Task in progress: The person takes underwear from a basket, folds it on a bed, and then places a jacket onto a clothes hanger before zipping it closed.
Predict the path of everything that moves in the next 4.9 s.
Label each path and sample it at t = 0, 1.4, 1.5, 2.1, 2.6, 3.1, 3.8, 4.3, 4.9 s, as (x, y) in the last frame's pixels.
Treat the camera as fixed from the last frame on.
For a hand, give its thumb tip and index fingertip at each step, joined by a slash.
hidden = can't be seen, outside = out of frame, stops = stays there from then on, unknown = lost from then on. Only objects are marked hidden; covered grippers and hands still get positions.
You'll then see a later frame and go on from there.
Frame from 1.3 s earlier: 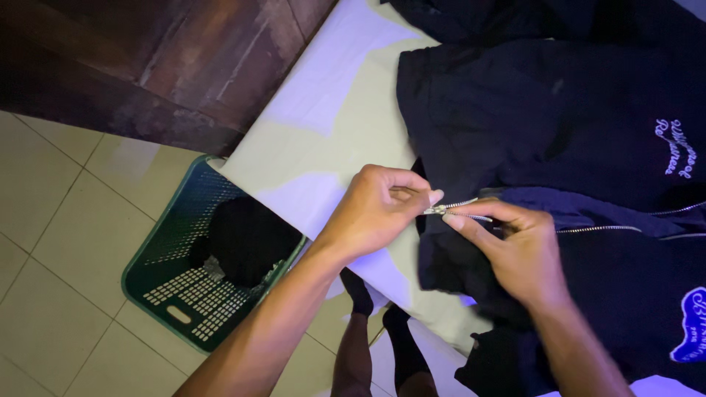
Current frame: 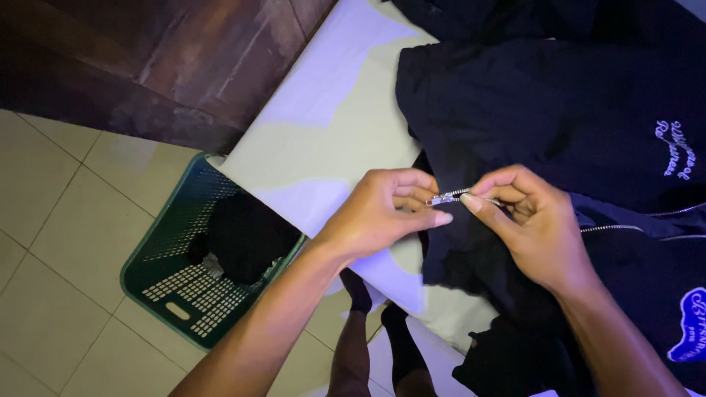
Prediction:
black zip jacket with patches: (596, 204) (577, 203) (575, 203) (565, 204) (565, 209) (566, 210) (574, 203) (601, 211) (597, 205)
left hand: (447, 220)/(440, 204) (432, 211)/(433, 197) (425, 205)/(426, 196) (414, 203)/(418, 191) (416, 208)/(417, 200) (420, 211)/(420, 203) (420, 208)/(417, 198) (434, 197)/(438, 199) (434, 188)/(430, 196)
right hand: (471, 203)/(476, 195) (457, 204)/(448, 191) (462, 206)/(450, 191) (458, 207)/(438, 188) (457, 207)/(442, 187) (461, 213)/(436, 191) (464, 202)/(454, 173) (438, 214)/(435, 212) (453, 204)/(448, 201)

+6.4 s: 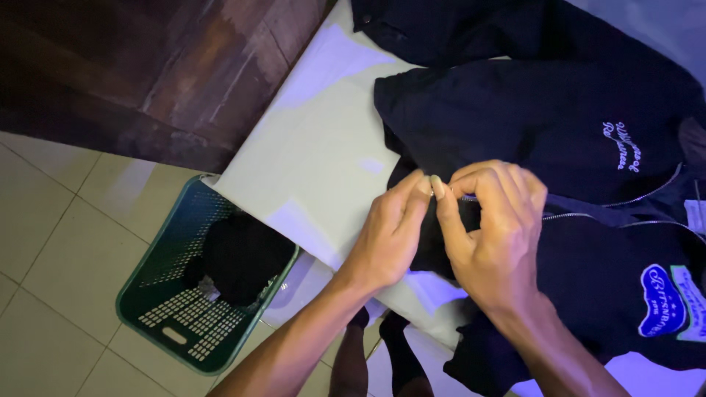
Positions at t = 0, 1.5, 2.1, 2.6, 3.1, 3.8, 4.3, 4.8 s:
black zip jacket with patches: (563, 198) (558, 210) (567, 203) (541, 185) (537, 179) (563, 168) (559, 156) (558, 156)
left hand: (425, 178)/(439, 190) (431, 191)/(424, 218) (428, 177)/(411, 208) (408, 173)/(405, 183) (508, 199)/(517, 164) (592, 189)/(603, 150) (592, 161)/(592, 152) (675, 166)/(674, 157)
right hand: (438, 193)/(455, 199) (441, 204)/(455, 208) (469, 187)/(487, 195) (519, 170)/(535, 181) (524, 172)/(538, 177) (629, 163)/(645, 169) (698, 151)/outside (695, 156)/outside

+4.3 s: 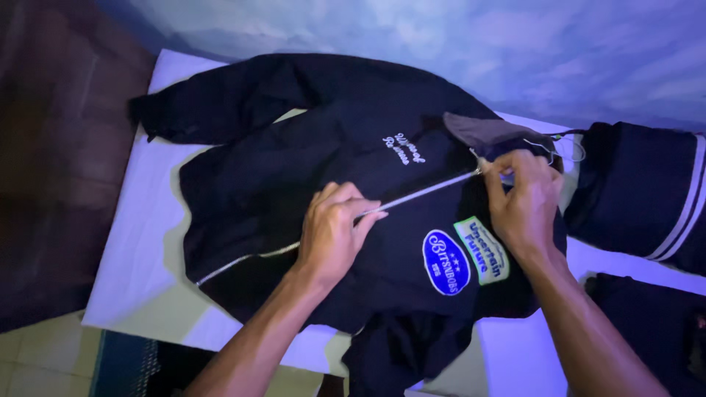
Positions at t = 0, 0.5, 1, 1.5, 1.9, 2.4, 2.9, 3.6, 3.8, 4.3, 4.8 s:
black zip jacket with patches: (359, 215) (363, 212) (367, 209) (365, 207) (374, 212) hidden hidden hidden hidden hidden hidden
wire clothes hanger: (550, 147) (550, 147) (550, 147) (550, 147) (578, 145) hidden hidden hidden hidden hidden hidden
left hand: (381, 215)/(377, 207) (470, 183)/(467, 175) (469, 185)/(470, 166) (468, 186)/(466, 178) (488, 181)/(489, 176) unknown
right hand: (480, 165)/(492, 171) (478, 172)/(492, 170) (511, 168)/(510, 165) (569, 164)/(570, 168) (590, 138)/(574, 138) unknown

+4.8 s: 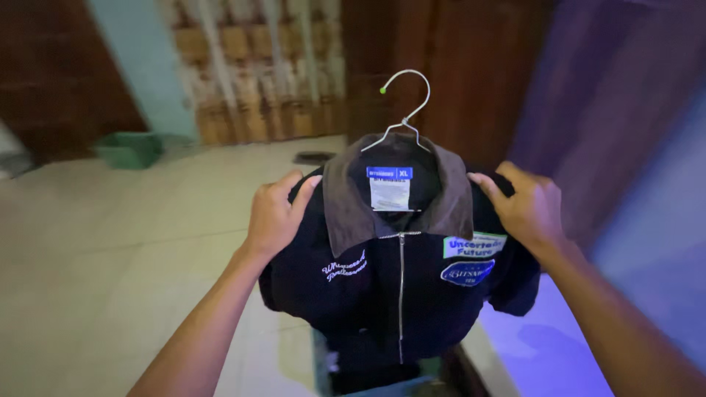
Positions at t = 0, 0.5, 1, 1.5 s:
black zip jacket with patches: (399, 270) (311, 322) (337, 385) outside
wire clothes hanger: (402, 126) (230, 154) (109, 261) hidden
left hand: (317, 179)/(301, 190) (147, 262)/(125, 292) outside unknown
right hand: (474, 178)/(501, 184) (327, 181)/(347, 177) (256, 220)/(281, 204) outside

